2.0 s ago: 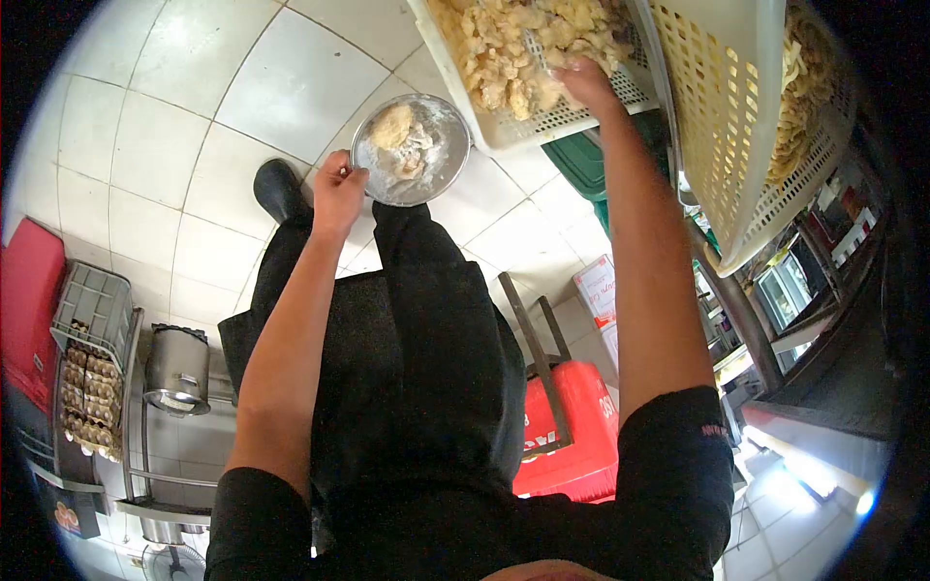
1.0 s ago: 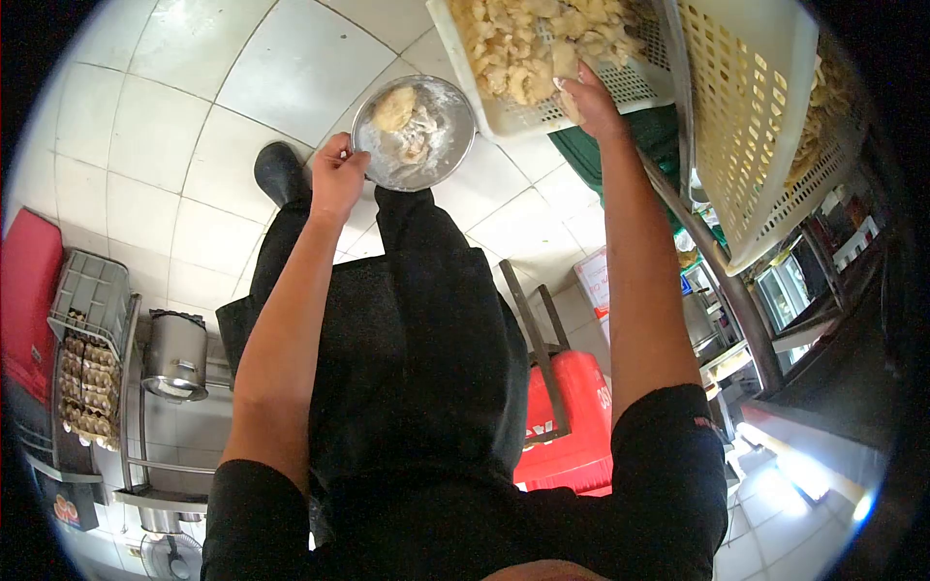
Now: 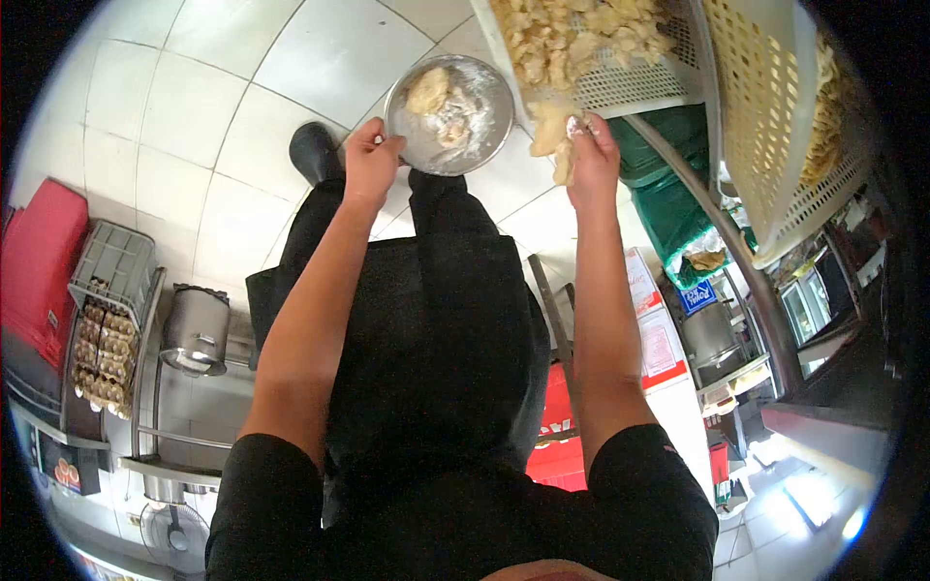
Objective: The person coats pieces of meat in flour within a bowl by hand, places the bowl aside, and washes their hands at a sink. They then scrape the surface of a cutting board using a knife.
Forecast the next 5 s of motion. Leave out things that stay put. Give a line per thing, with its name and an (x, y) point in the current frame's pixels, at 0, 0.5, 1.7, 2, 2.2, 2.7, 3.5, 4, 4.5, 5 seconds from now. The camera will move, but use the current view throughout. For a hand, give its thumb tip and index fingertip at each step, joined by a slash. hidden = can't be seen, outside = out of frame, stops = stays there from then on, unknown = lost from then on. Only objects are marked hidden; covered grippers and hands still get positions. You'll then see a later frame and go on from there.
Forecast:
steel bowl of floured meat: (449, 115) (437, 109) (419, 104) (415, 102) (417, 99) (398, 88) (400, 90) (395, 94) (392, 141) outside
white plastic basket of meat pieces: (593, 52) (593, 52) (593, 52) (593, 52) (593, 52) (593, 52) (593, 52) (597, 34) (646, 15) hidden
handful of pale meat pieces: (552, 137) (448, 108) (433, 104) (429, 104) (432, 100) (408, 81) (416, 83) (410, 82) (414, 120) (626, 529)
left hand: (402, 140)/(393, 146) (390, 136)/(389, 135) (372, 140)/(371, 139) (371, 137)/(362, 143) (372, 131)/(367, 136) (354, 119)/(353, 120) (358, 124)/(353, 130) (351, 129)/(344, 136) (334, 182)/(332, 184) outside
right hand: (573, 123)/(565, 115) (606, 98)/(610, 91) (598, 60)/(599, 64) (604, 42)/(604, 46) (571, 60)/(576, 49) (430, 99)/(437, 67) (446, 116)/(451, 96) (519, 102)/(536, 84) (624, 113)/(639, 104) (654, 387)/(647, 383)

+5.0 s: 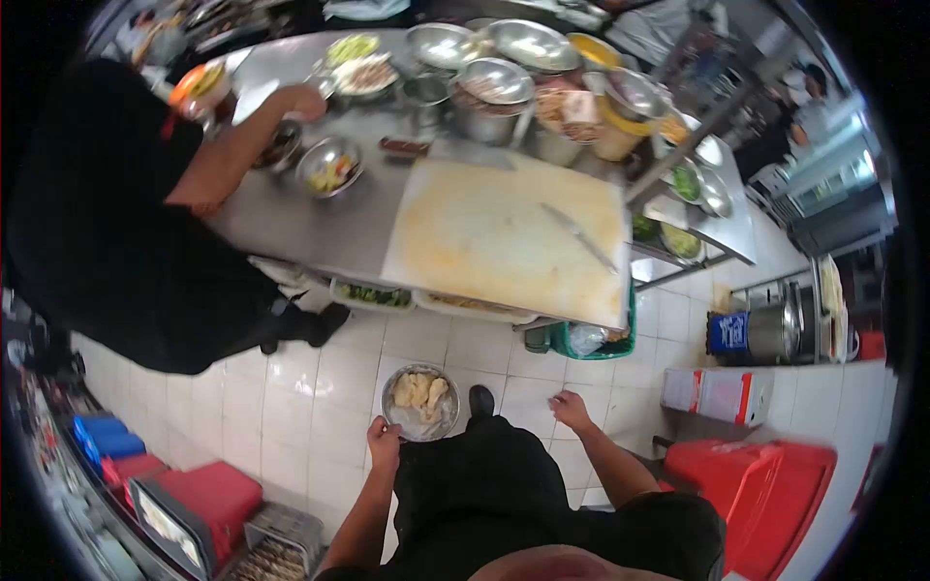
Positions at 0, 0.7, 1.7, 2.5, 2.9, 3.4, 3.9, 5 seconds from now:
steel bowl of floured meat: (420, 402) (574, 353) (740, 215) (739, 194) (739, 194) (739, 194) (739, 194) hidden
empty steel bowl: (713, 192) (713, 192) (713, 192) (726, 364) (651, 541) outside outside outside
handful of pale meat pieces: (427, 392) (594, 351) (751, 221) hidden hidden hidden hidden hidden
left hand: (398, 427)/(390, 431) (545, 362)/(544, 367) (469, 384)/(464, 382) (450, 372)/(447, 370) (463, 354)/(460, 352) (540, 459)/(536, 458) (610, 536)/(608, 536) (647, 544)/(646, 542)
right hand: (550, 402)/(555, 405) (612, 363)/(612, 368) (747, 234)/(740, 237) (721, 389)/(717, 389) (638, 561)/(635, 558) outside outside outside

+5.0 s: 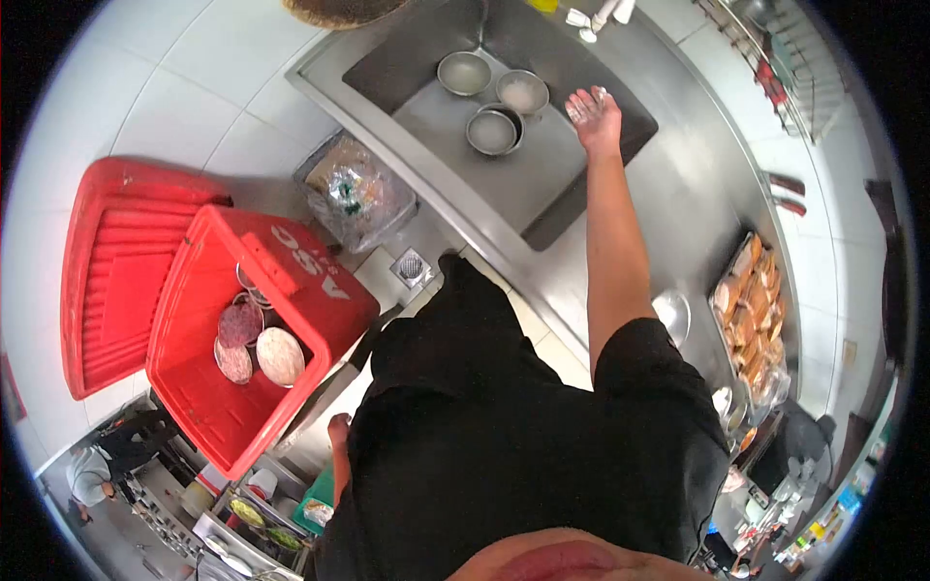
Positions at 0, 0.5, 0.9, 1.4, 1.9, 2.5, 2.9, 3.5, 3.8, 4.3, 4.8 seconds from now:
empty steel bowl: (670, 317) (670, 317) (670, 317) (670, 317) (670, 317) (670, 317) (670, 317) (670, 317) (651, 330) (538, 103) (514, 88)
left hand: (346, 413)/(347, 410) (356, 417)/(359, 417) (350, 418)/(352, 417) (346, 415)/(348, 412) (348, 406)/(347, 404) (348, 407)/(351, 406) (345, 401)/(349, 401) (334, 396)/(339, 397) (329, 398)/(334, 399) (340, 412)/(345, 413) (359, 427)/(364, 426)
right hand: (603, 93)/(591, 89) (580, 17)/(570, 19) (580, 17)/(570, 19) (571, 54)/(565, 52) (599, 46)/(595, 42) (607, 42)/(602, 35) (580, 28)/(577, 30) (691, 261)/(689, 244) (669, 320)/(670, 317) (590, 111)/(588, 116) (594, 27)/(578, 29)

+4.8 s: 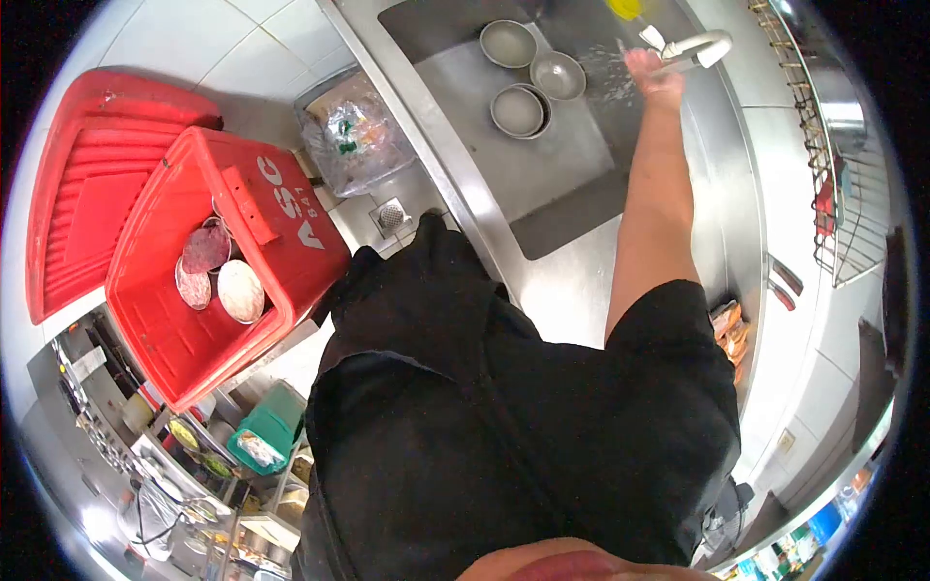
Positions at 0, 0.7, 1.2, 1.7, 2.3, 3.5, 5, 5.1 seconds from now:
slim all-metal knife: hidden hidden hidden hidden hidden (273, 536) (277, 521) (263, 515)
left hand: (309, 379)/(313, 379) (321, 391)/(325, 390) (356, 408)/(359, 405) (393, 448)/(395, 445) (371, 476)/(374, 473) (413, 506)/(413, 503) (387, 536)/(387, 533) (385, 538)/(385, 535)
right hand: (672, 59)/(653, 53) (659, 63)/(657, 70) (500, 142)/(498, 146) (385, 251)/(377, 231) (378, 303)/(379, 299) (285, 450)/(284, 443) (279, 520)/(281, 520) (269, 515)/(269, 513)

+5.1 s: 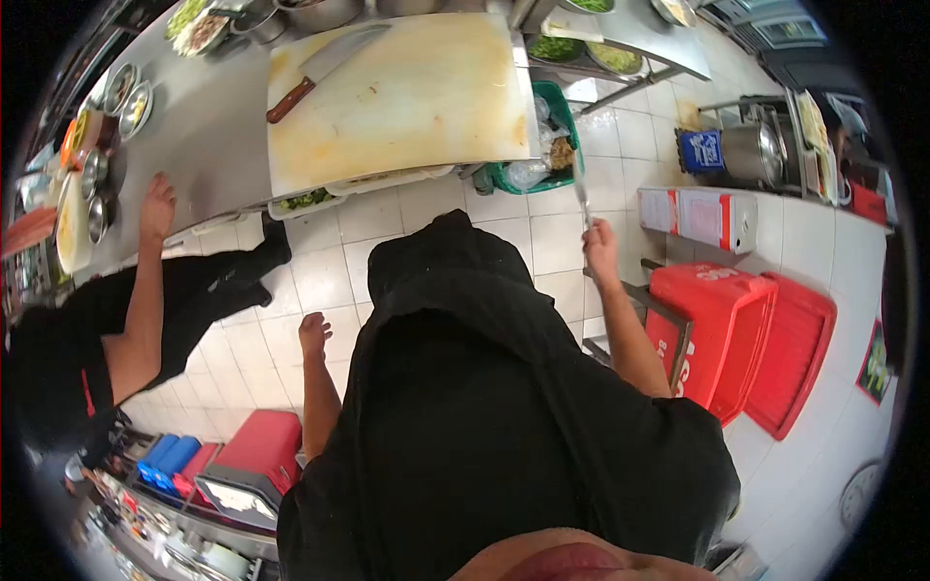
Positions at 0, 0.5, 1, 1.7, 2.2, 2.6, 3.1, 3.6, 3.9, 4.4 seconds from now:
slim all-metal knife: (583, 195) (580, 59) hidden hidden hidden hidden hidden hidden hidden hidden
left hand: (321, 316)/(323, 313) (327, 335)/(327, 334) (353, 364)/(354, 361) (333, 329)/(337, 329) (334, 346)/(337, 345) (321, 342)/(325, 339) (327, 364)/(328, 361) stops
right hand: (588, 226)/(583, 223) (589, 83)/(590, 77) (550, 14)/(550, 2) (564, 159)/(568, 165) (516, 236)/(519, 236) (507, 248)/(508, 250) (469, 249)/(472, 252) stops

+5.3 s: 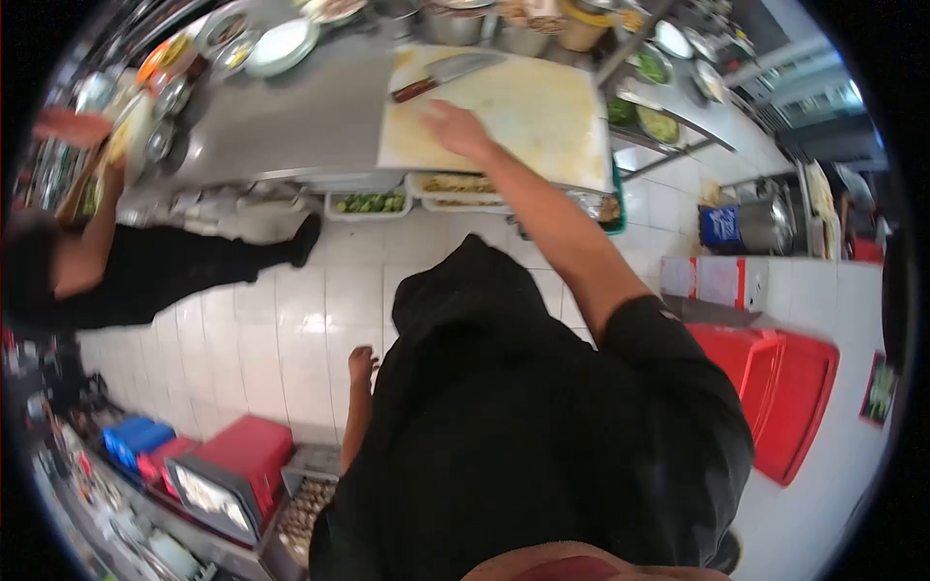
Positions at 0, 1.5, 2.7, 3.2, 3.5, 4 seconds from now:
wide knife with wooden handle: (448, 74) (514, 141) (594, 153) (471, 145) (597, 144) (589, 133)
left hand: (371, 349)/(373, 346) (302, 293)/(306, 294) (311, 301)/(315, 303) (310, 297)/(313, 296) (310, 314)/(314, 313) (298, 280)/(301, 279)
right hand: (424, 120)/(435, 108) (494, 187)/(506, 166) (601, 157)/(600, 154) (485, 187)/(488, 172) (575, 170)/(582, 166) (574, 153)/(578, 148)

